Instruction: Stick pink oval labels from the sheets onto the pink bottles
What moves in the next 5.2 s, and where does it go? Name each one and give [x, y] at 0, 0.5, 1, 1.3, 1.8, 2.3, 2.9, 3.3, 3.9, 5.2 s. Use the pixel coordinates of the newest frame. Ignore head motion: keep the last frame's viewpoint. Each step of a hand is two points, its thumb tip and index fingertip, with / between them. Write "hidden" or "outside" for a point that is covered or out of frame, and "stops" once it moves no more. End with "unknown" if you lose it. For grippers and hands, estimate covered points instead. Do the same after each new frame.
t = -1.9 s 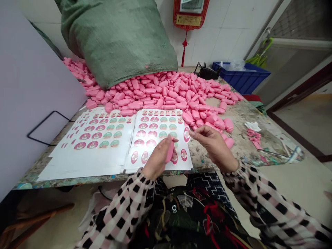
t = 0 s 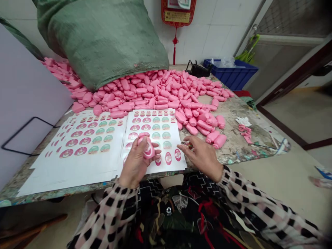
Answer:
pink plastic bottle: [147, 147] [96, 218] hidden hidden hidden hidden hidden hidden hidden hidden
pink plastic bottle: [220, 141] [219, 144] [197, 157] [173, 171] [164, 169] [178, 170] [179, 165] [181, 170] [179, 175] [178, 175]
pink oval label: [148, 148] [96, 220] hidden hidden hidden hidden hidden hidden hidden hidden
left hand: [150, 141]/[151, 140] [108, 223]/[103, 205] [98, 215]/[98, 216] [143, 177]/[147, 166] [171, 170]/[168, 169] [179, 174]/[180, 162] [178, 170]/[180, 158] [179, 172]/[182, 161] [178, 175]/[184, 162] [180, 177]/[186, 163]
right hand: [181, 147]/[184, 143] [222, 147]/[217, 141] unknown

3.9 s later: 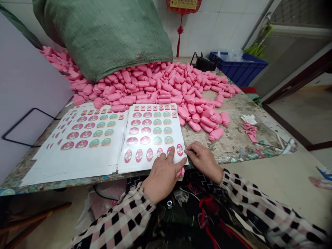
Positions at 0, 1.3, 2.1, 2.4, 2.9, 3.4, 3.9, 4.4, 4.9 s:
pink plastic bottle: [181, 172] [179, 172] [176, 169] [164, 160] [165, 159] [166, 161] [161, 157] [130, 183] hidden
pink oval label: [179, 149] [180, 150] [185, 143] [173, 153] [168, 157] [169, 159] [163, 155] [128, 183] hidden
left hand: [179, 172]/[186, 159] [181, 174]/[187, 159] [184, 172]/[186, 156] [157, 139]/[171, 143] [158, 139]/[175, 144] [166, 144]/[174, 146] [166, 145]/[168, 145] [139, 170]/[138, 167] [104, 214]/[105, 212]
right hand: [188, 151]/[187, 153] [183, 148]/[187, 150] [189, 142]/[194, 143] [180, 153]/[184, 154] [174, 157]/[177, 158] [175, 158]/[178, 160] [191, 147]/[192, 149] [214, 145]/[211, 142] [217, 138]/[214, 133]

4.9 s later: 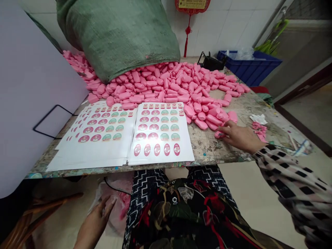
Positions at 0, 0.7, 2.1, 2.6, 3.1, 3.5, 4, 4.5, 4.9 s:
pink plastic bottle: [221, 133] [167, 167] [176, 158] [175, 159] [174, 159] [173, 161] [173, 162] [181, 169] [181, 167]
left hand: [115, 202]/[115, 201] [171, 155]/[175, 155] [175, 160]/[177, 156] [174, 159]/[177, 155] [174, 160]/[175, 156] [174, 160]/[175, 157] [173, 162]/[177, 156] [176, 169]/[185, 154] [176, 167]/[185, 150]
right hand: [223, 137]/[220, 131] [179, 160]/[180, 143] [185, 148]/[184, 148] [186, 152]/[185, 153] [186, 153]/[185, 154] [183, 145]/[183, 146] [185, 146]/[185, 147] [185, 146]/[184, 148] [181, 145]/[184, 147]

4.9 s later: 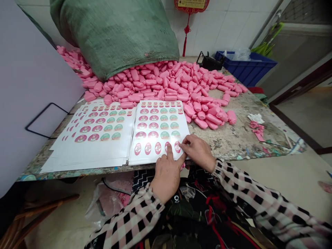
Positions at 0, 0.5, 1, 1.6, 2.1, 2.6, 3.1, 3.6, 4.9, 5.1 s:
pink plastic bottle: [183, 166] [182, 168] [168, 154] [169, 154] [169, 156] [115, 189] hidden hidden hidden hidden
pink plastic bottle: [201, 124] [201, 124] [201, 124] [201, 124] [201, 124] [201, 124] [203, 124] [163, 164] [170, 167] [170, 166]
pink oval label: [177, 147] [181, 139] [173, 150] [169, 156] [172, 160] [113, 190] hidden hidden hidden hidden
left hand: [177, 166]/[186, 149] [179, 168]/[187, 153] [159, 137]/[171, 140] [160, 138]/[176, 140] [178, 150]/[176, 148] [123, 180]/[121, 175] [105, 197]/[105, 193] [166, 153]/[168, 147] [165, 170]/[171, 155] [166, 169]/[171, 155]
right hand: [181, 144]/[184, 146] [184, 137]/[188, 138] [179, 147]/[184, 149] [175, 152]/[179, 154] [177, 156]/[177, 156] [201, 128]/[202, 122] [203, 129]/[205, 120] [171, 164]/[168, 153] [174, 144]/[175, 145] [174, 145]/[175, 146]

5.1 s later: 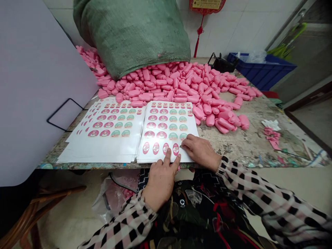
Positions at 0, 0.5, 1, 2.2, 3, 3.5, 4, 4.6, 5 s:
pink plastic bottle: [178, 167] hidden hidden hidden hidden hidden hidden hidden [162, 175]
pink oval label: [176, 149] [176, 149] [176, 149] [176, 149] [176, 149] [176, 149] [175, 149] [178, 141] [180, 144]
left hand: [174, 169]/[180, 156] [173, 171]/[181, 157] [172, 171]/[181, 157] [172, 170]/[182, 158] [172, 170]/[181, 157] [174, 171]/[181, 157] [172, 170]/[182, 156] [172, 171]/[183, 156] [170, 172]/[165, 154]
right hand: [183, 146]/[184, 147] [184, 146]/[184, 147] [184, 151]/[183, 152] [184, 151]/[183, 151] [182, 145]/[182, 145] [184, 147]/[183, 148] [180, 146]/[183, 149] [180, 139]/[187, 139] [184, 142]/[188, 143]

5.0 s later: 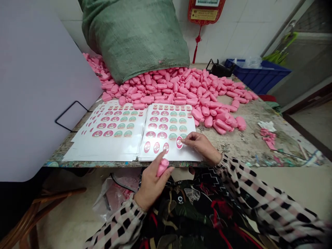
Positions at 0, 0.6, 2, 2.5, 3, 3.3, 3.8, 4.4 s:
pink plastic bottle: [163, 168] [175, 152] [122, 180] hidden hidden hidden hidden hidden
pink plastic bottle: hidden hidden hidden [206, 118] [169, 178] [135, 160] [141, 164] [165, 157]
pink oval label: [179, 142] [176, 151] [121, 183] hidden hidden hidden hidden hidden
left hand: [170, 167]/[166, 151] [169, 136]/[180, 137] [121, 168]/[124, 168] [117, 185]/[118, 181] [177, 175]/[177, 168] [145, 158]/[140, 151] [149, 162]/[146, 151] [167, 159]/[167, 151]
right hand: [184, 140]/[188, 142] [181, 148]/[187, 150] [203, 121]/[203, 116] [203, 118]/[202, 116] [177, 157]/[176, 158] [193, 141]/[195, 134] [189, 139]/[191, 132] [175, 144]/[176, 145]

